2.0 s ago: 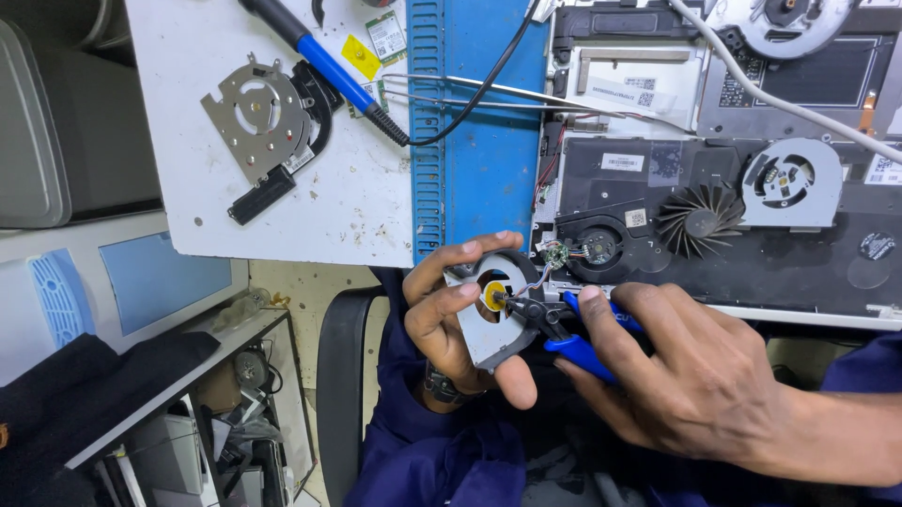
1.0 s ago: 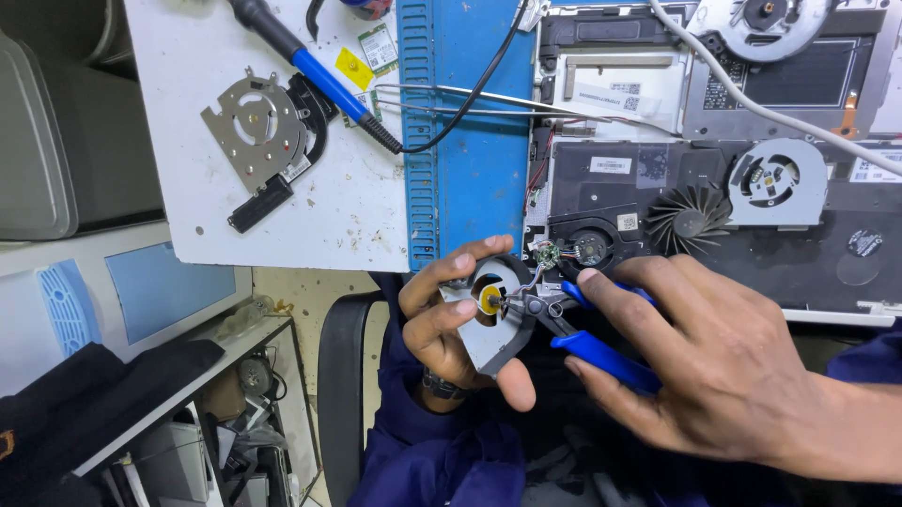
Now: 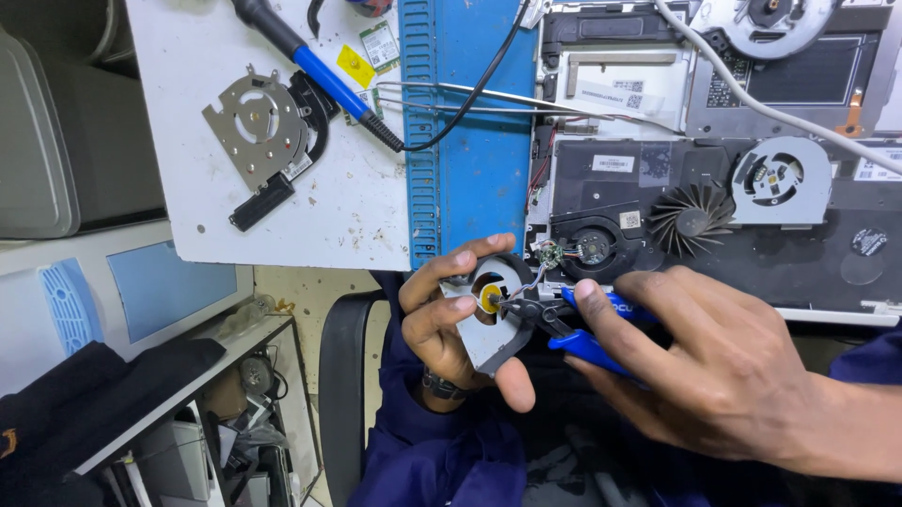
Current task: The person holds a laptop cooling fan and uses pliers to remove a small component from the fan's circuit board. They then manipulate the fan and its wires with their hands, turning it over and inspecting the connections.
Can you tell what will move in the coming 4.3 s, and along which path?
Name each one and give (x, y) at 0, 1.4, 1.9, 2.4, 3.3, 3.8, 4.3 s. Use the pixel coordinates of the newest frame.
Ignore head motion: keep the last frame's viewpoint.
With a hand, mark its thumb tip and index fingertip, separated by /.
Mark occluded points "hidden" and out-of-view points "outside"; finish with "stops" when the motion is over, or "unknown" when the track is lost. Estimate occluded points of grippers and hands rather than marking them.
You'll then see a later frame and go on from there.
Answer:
left hand: (528, 402)/(466, 304) (518, 400)/(451, 299) (516, 403)/(454, 297) (503, 409)/(445, 302) (501, 407)/(447, 305) (514, 395)/(467, 316) (512, 347)/(494, 324)
right hand: (574, 362)/(586, 294) (557, 355)/(576, 291) (568, 357)/(581, 293) (559, 356)/(570, 278) (583, 356)/(592, 279) (572, 362)/(576, 277) (585, 364)/(588, 280)

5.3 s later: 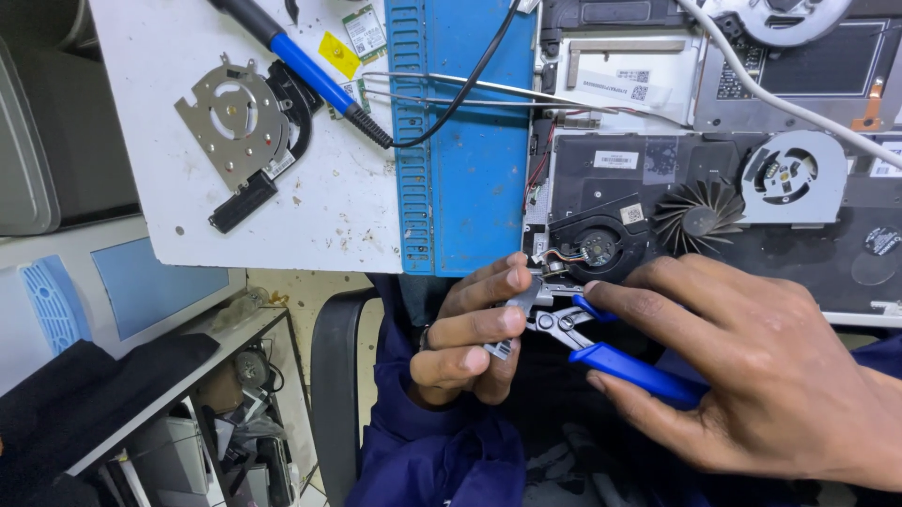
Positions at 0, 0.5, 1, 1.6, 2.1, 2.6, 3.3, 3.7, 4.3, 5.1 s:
silver and black laptop fan housing with yellow center and wired circuit board: (516, 310) (525, 311) (523, 311) (497, 319) (500, 315) (511, 299) (529, 306) (532, 312) stops
blue-handled cutting pliers: (582, 332) (585, 334) (585, 353) (588, 337) (596, 323) (595, 306) (607, 324) (610, 335) (615, 337) (606, 345)
left hand: (500, 350)/(478, 358) (505, 367)/(515, 353) (507, 362)/(507, 347) (512, 336)/(469, 317) (543, 338)/(484, 275) (569, 368)/(498, 258) (553, 323)/(532, 295) (555, 320)/(537, 307) (557, 327)/(541, 312) (553, 316)/(544, 313)
right hand: (597, 382)/(594, 300) (603, 384)/(594, 300) (611, 401)/(596, 318) (610, 387)/(599, 294) (618, 382)/(611, 267) (600, 356)/(605, 267) (617, 372)/(622, 295) (621, 384)/(627, 310) (626, 392)/(638, 313) (621, 402)/(621, 316)

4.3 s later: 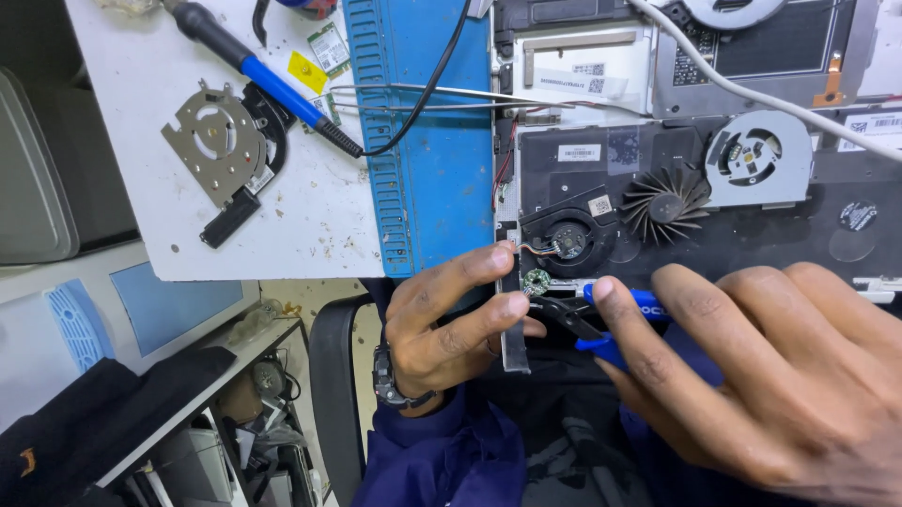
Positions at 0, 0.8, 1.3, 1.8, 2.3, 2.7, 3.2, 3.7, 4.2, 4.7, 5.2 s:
silver and black laptop fan housing with yellow center and wired circuit board: (512, 304) (514, 307) (511, 302) (513, 301) (516, 300) (510, 297) (515, 301) (515, 304) (495, 294) (483, 288) (482, 286)
blue-handled cutting pliers: (589, 321) (582, 330) (582, 327) (578, 327) (585, 332) (580, 325) (597, 331) (586, 327) (599, 330) (568, 296) (563, 298)
left hand: (540, 316)/(515, 300) (537, 305)/(518, 301) (541, 311)/(515, 301) (536, 299)/(517, 298) (534, 307)/(520, 301) (529, 305)/(514, 296) (543, 316)/(518, 298) (542, 315)/(520, 301) (534, 317)/(480, 268) (545, 350)/(462, 237) (542, 350)/(460, 231)
right hand: (602, 375)/(609, 295) (600, 386)/(594, 300) (602, 380)/(602, 306) (626, 368)/(592, 299) (624, 346)/(607, 315) (623, 352)/(599, 309) (608, 379)/(614, 307) (600, 354)/(602, 302) (614, 387)/(616, 308) (581, 344)/(573, 264) (610, 316)/(569, 269)

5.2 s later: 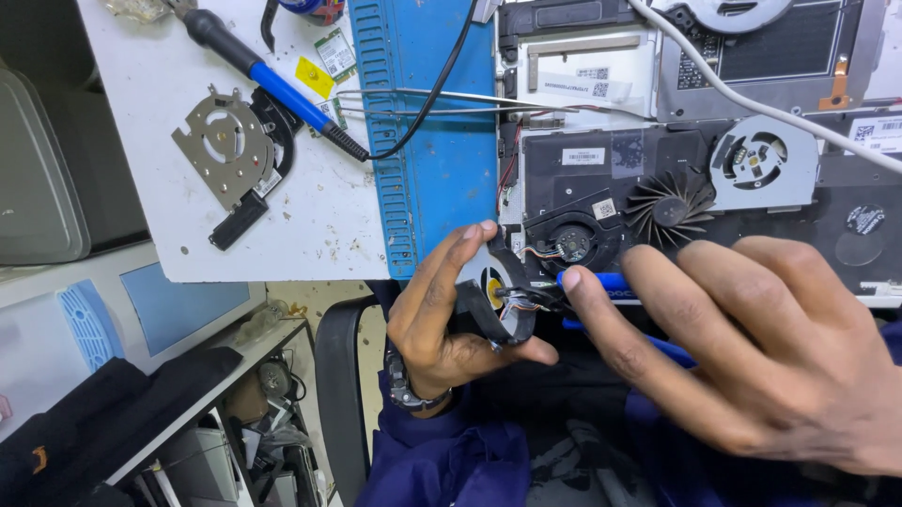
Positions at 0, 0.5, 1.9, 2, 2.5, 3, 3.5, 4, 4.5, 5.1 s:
blue-handled cutting pliers: (575, 303) (580, 302) (587, 315) (587, 315) (591, 315) (592, 315) (593, 314) (592, 313) (597, 315) (598, 305)
left hand: (553, 353)/(473, 236) (562, 346)/(477, 230) (560, 344)/(488, 238) stops
right hand: (621, 321)/(581, 274) (613, 337)/(588, 290) (609, 354)/(598, 304) (611, 367)/(597, 306) (607, 352)/(603, 303) (611, 359)/(605, 298) (621, 363)/(609, 300) (613, 368)/(603, 301) (624, 366)/(601, 309) (619, 348)/(601, 293)

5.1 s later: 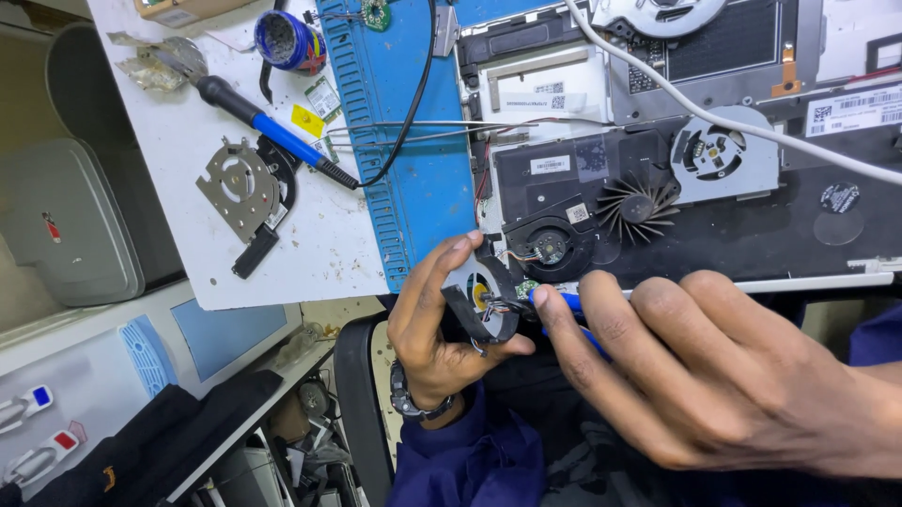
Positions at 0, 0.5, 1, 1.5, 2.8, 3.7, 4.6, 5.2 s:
silver and black laptop fan housing with yellow center and wired circuit board: (481, 296) (480, 296) (480, 300) (455, 312) (651, 484) (731, 491) (737, 403) (750, 434)
blue-handled cutting pliers: (555, 306) (550, 312) (564, 320) (870, 284) outside stops
left hand: (532, 351)/(464, 249) (531, 348)/(465, 248) (531, 354)/(465, 253) (510, 352)/(431, 283) outside/(652, 486) outside/(757, 458) (731, 482)/(739, 388) (775, 480)/(755, 423)
right hand: (572, 345)/(553, 294) (571, 360)/(553, 306) (592, 373)/(568, 315) (817, 346)/outside outside/(723, 451) outside (734, 437)/(768, 428) (775, 477)/(768, 458)

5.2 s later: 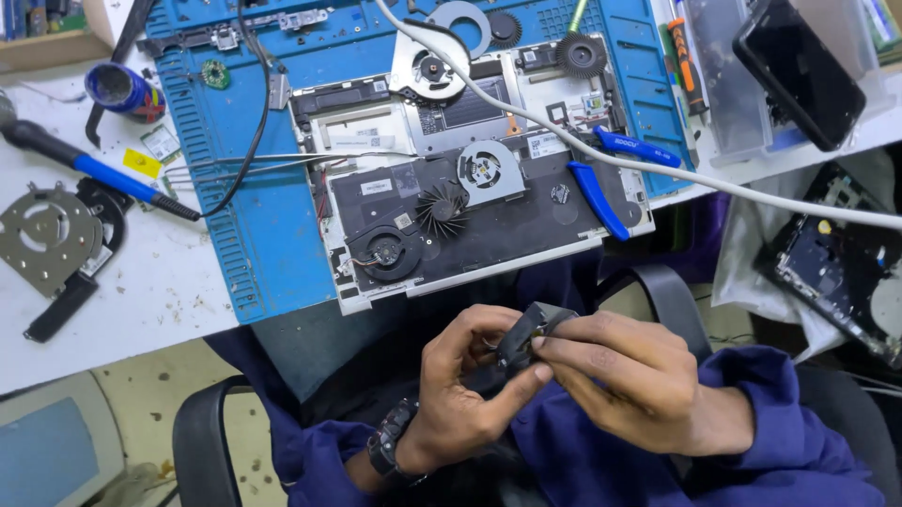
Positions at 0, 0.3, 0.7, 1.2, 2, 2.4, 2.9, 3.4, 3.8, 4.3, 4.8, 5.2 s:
silver and black laptop fan housing with yellow center and wired circuit board: (527, 338) (534, 342) (537, 365) (538, 372) (525, 361) (511, 347) (521, 358) (515, 334) (517, 330) (512, 340) (500, 375) (511, 342)
left hand: (550, 368)/(530, 332) (541, 367)/(520, 335) (554, 365)/(551, 348) (519, 368)/(550, 353) (516, 355)/(535, 348) (511, 339)/(517, 336) (514, 348)/(526, 343) (502, 343)/(518, 314) (514, 349)/(519, 318) (524, 349)/(517, 332) (502, 360)/(511, 354) (517, 346)/(519, 321)
right hand: (545, 360)/(538, 348) (575, 359)/(571, 307) (583, 362)/(568, 344) (581, 355)/(569, 350) (556, 348)/(550, 350) (534, 349)/(529, 329) (530, 361)/(540, 351) (529, 360)/(520, 300) (529, 335)/(520, 296) (527, 341)/(525, 319) (521, 364)/(517, 343) (533, 364)/(526, 334)

